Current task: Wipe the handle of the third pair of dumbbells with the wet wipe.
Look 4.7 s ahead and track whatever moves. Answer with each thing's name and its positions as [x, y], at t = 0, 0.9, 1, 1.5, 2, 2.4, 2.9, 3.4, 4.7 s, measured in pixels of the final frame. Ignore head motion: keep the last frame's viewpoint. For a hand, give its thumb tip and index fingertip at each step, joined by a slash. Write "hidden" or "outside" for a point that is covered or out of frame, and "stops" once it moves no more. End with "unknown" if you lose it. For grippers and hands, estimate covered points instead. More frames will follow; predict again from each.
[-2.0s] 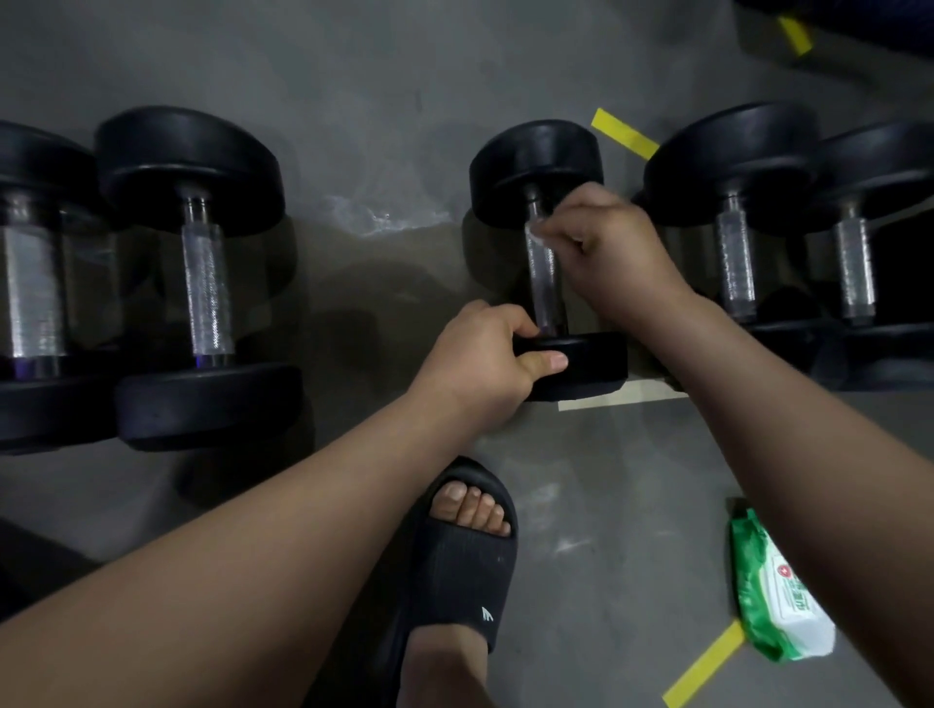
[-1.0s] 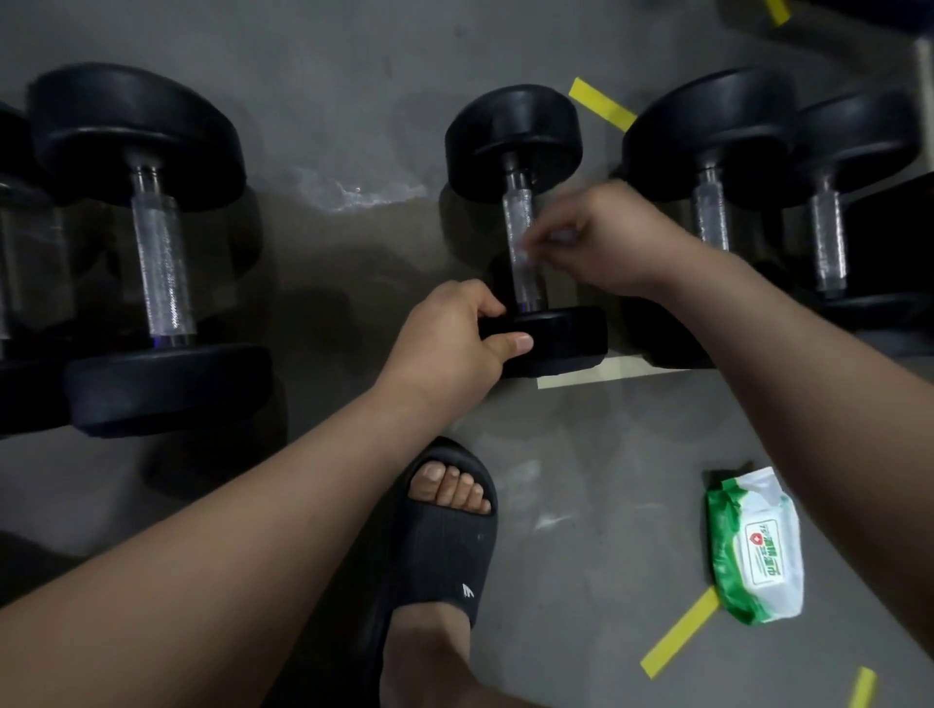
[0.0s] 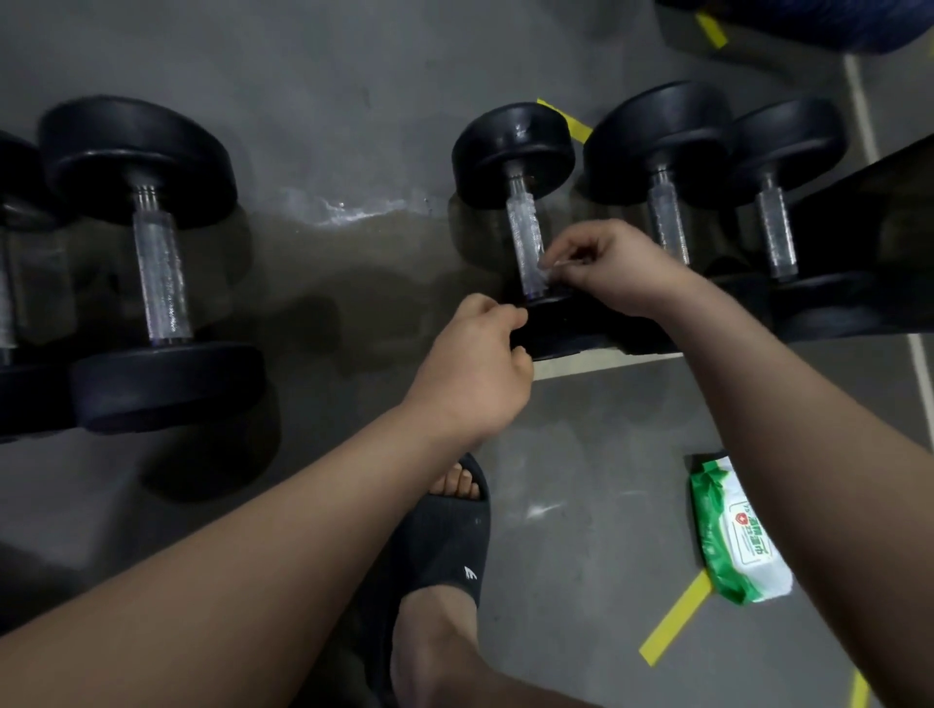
white wet wipe: [546, 267] [536, 195] [537, 209] [543, 206] [535, 187] [543, 237] [550, 246] [545, 186] [579, 252]
small black dumbbell: [527, 238] [535, 237] [540, 236] [543, 235] [548, 236] stops
left hand: [520, 342]/[522, 307] [523, 318]/[540, 312] [527, 323]/[550, 308] [531, 334]/[562, 297] [537, 340]/[571, 295] [525, 361]/[560, 307] [521, 358]/[564, 311] [528, 352]/[565, 315] [527, 285]/[535, 291]
right hand: [551, 273]/[545, 269] [546, 201]/[538, 193] [550, 220]/[541, 213] [556, 215]/[547, 206] [548, 192]/[536, 191] [558, 239]/[543, 234] [565, 254]/[546, 249] [553, 190]/[544, 187] [586, 246]/[602, 238]

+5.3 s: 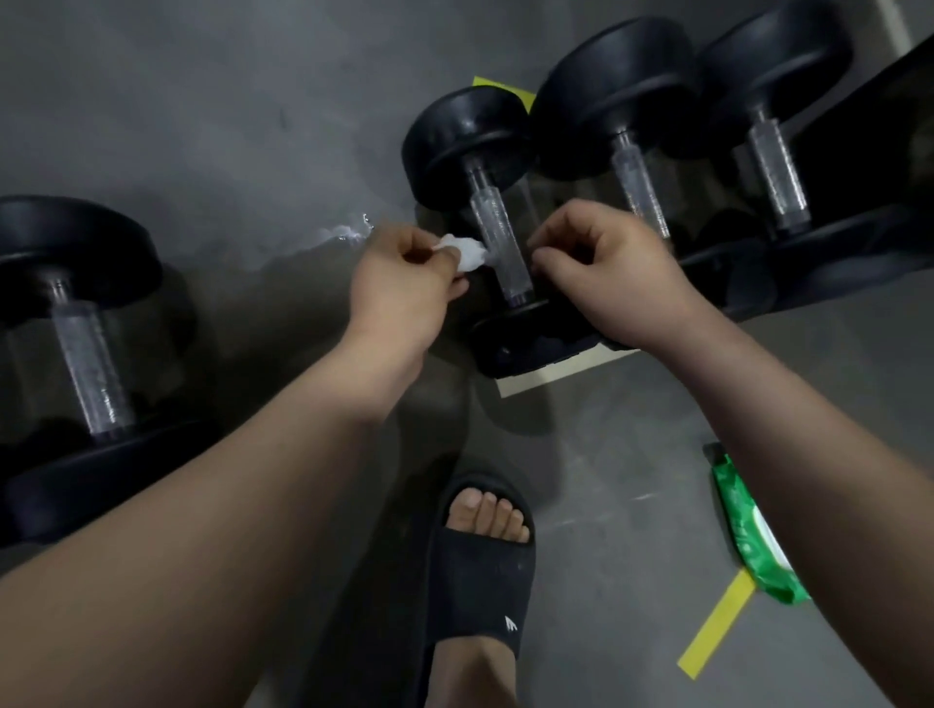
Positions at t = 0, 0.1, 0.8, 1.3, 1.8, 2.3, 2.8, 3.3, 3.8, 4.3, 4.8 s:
white wet wipe: [463, 253] [455, 236] [487, 196] [490, 190] [484, 222] [488, 199] [483, 203] [515, 281] [484, 209] [524, 283] [505, 296]
left hand: [450, 249]/[439, 246] [451, 229]/[440, 219] [495, 197]/[485, 199] [499, 194]/[488, 193] [500, 223]/[484, 234] [490, 207]/[489, 208] [496, 212]/[478, 226] [529, 299]/[507, 290] [491, 218]/[472, 230] [535, 286]/[514, 305] [499, 302]/[497, 297]
right hand: [542, 252]/[536, 251] [540, 259]/[533, 258] [538, 273]/[518, 272] [543, 275]/[527, 271] [552, 274]/[564, 277] [553, 281]/[571, 286] stops

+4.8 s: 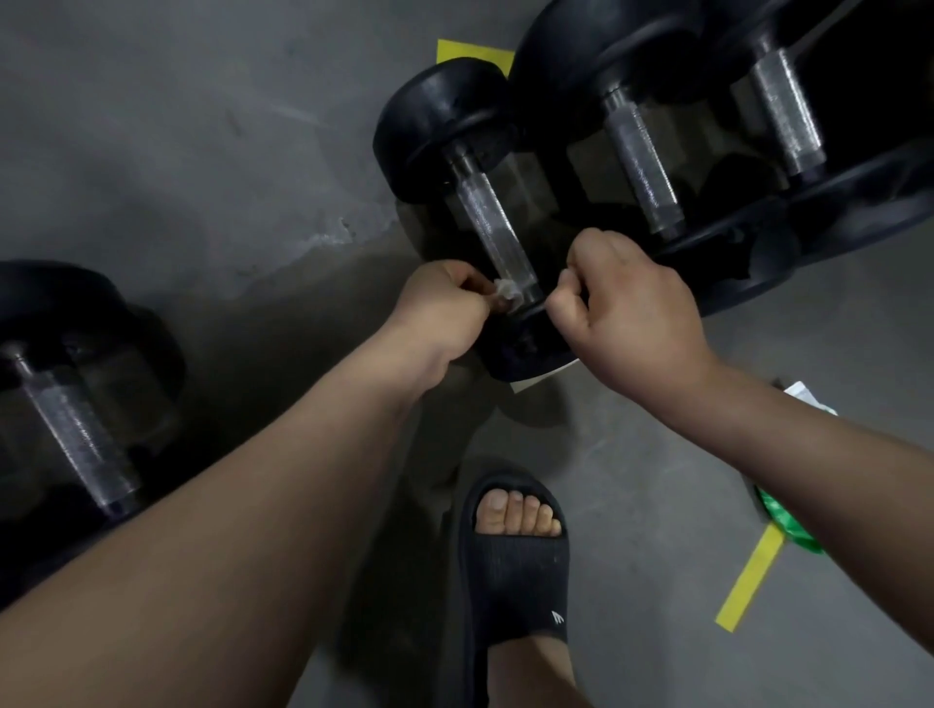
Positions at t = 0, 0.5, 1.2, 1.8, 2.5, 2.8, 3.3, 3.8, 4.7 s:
white wet wipe: [508, 292] [516, 262] [495, 231] [495, 232] [467, 175] [484, 198] [480, 175] [524, 275] [505, 257]
left hand: [502, 299]/[500, 295] [520, 258]/[497, 272] [504, 226]/[491, 230] [490, 218]/[467, 215] [479, 174]/[459, 187] [498, 195]/[474, 202] [494, 172]/[468, 181] [533, 281]/[513, 293] [400, 209]/[411, 186]
right hand: [565, 277]/[581, 280] [566, 276]/[583, 278] [567, 274]/[583, 279] [568, 274]/[585, 277] [567, 275]/[585, 280] [567, 272]/[585, 277] [565, 274]/[583, 278] [565, 278]/[585, 284] [503, 238]/[520, 231]

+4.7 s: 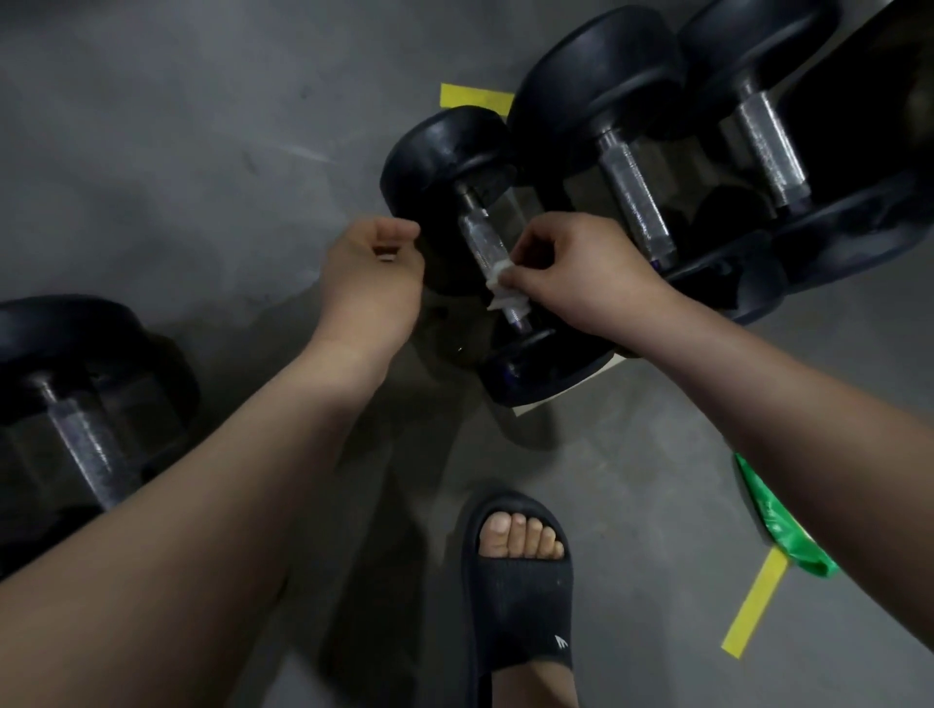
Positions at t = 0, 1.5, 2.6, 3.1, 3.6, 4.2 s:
white wet wipe: [504, 288] hidden [500, 218] [504, 256] [520, 302] [522, 311]
left hand: [403, 244]/[414, 223] [376, 262]/[409, 185] [391, 264]/[406, 179] [401, 275]/[404, 178] [537, 382]/[511, 423] [543, 364]/[513, 398]
right hand: [501, 270]/[517, 263] [501, 232]/[489, 209] [502, 218]/[498, 214] [501, 255]/[524, 261] [519, 300]/[544, 295] [515, 327]/[547, 309]

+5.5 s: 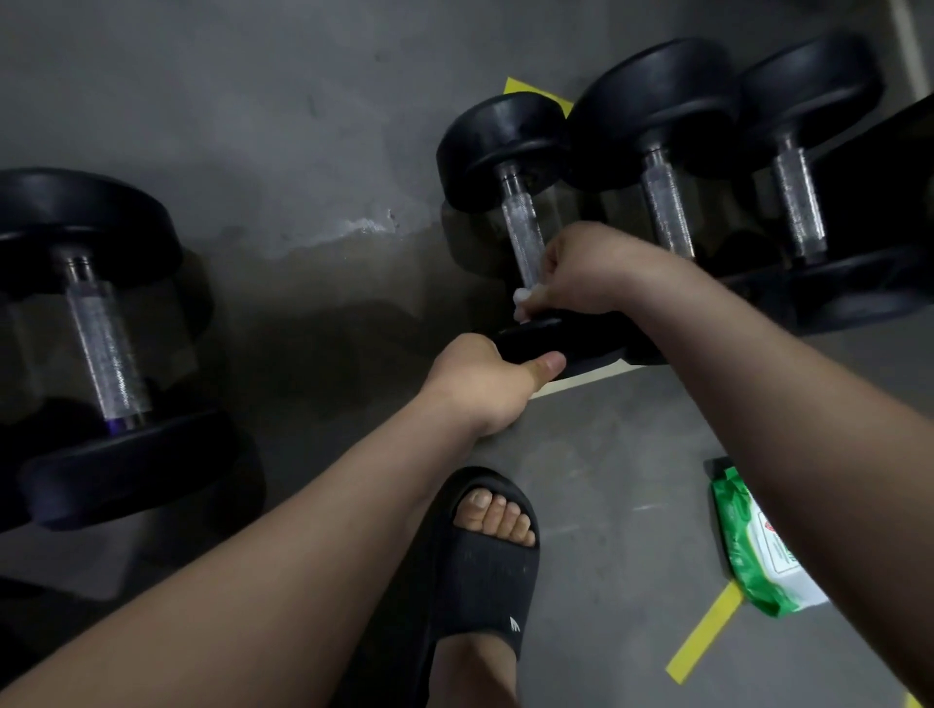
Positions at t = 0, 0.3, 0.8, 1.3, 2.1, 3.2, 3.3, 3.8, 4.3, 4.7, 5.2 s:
white wet wipe: [522, 302] [543, 288] [508, 240] [535, 229] [529, 183] [501, 187] [494, 191] [510, 243] [523, 204] [523, 217] [535, 292]
right hand: [512, 312]/[555, 297] [535, 295]/[563, 290] [503, 237]/[541, 242] [529, 229]/[550, 239] [523, 174]/[531, 190] [505, 175]/[517, 208] [497, 177]/[509, 198] [529, 229]/[528, 240] [516, 204]/[546, 214] [514, 214]/[551, 225] [527, 301]/[577, 289]

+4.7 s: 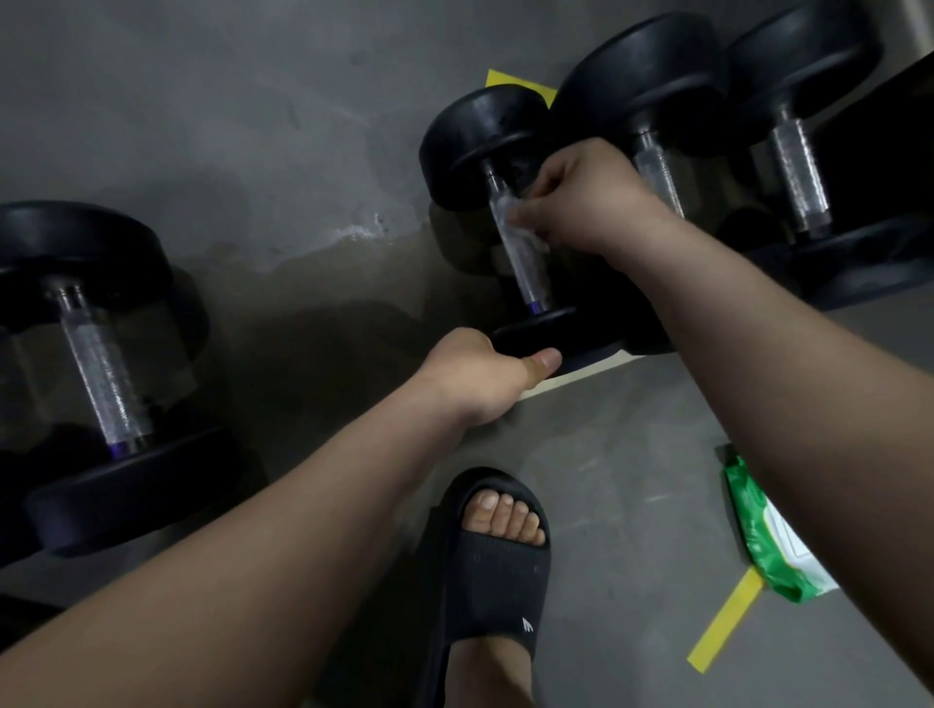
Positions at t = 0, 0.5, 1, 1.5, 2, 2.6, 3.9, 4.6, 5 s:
white wet wipe: [511, 215] [527, 290] [537, 292] [526, 297] [530, 304] [519, 286] [525, 245] [479, 284] [121, 312]
left hand: [557, 351]/[515, 376] [555, 350]/[516, 372] [553, 349]/[513, 381] [514, 293]/[520, 295] [523, 301]/[516, 310] [524, 278]/[514, 277] [540, 235]/[513, 243] [493, 290]/[485, 278] [129, 348]/[79, 285]
right hand: [501, 212]/[540, 220] [520, 300]/[570, 284] [542, 297]/[555, 293] [524, 297]/[546, 287] [582, 277]/[564, 290] [581, 280]/[574, 294] [565, 278]/[574, 294] [568, 269]/[570, 291] [126, 294]/[158, 299]

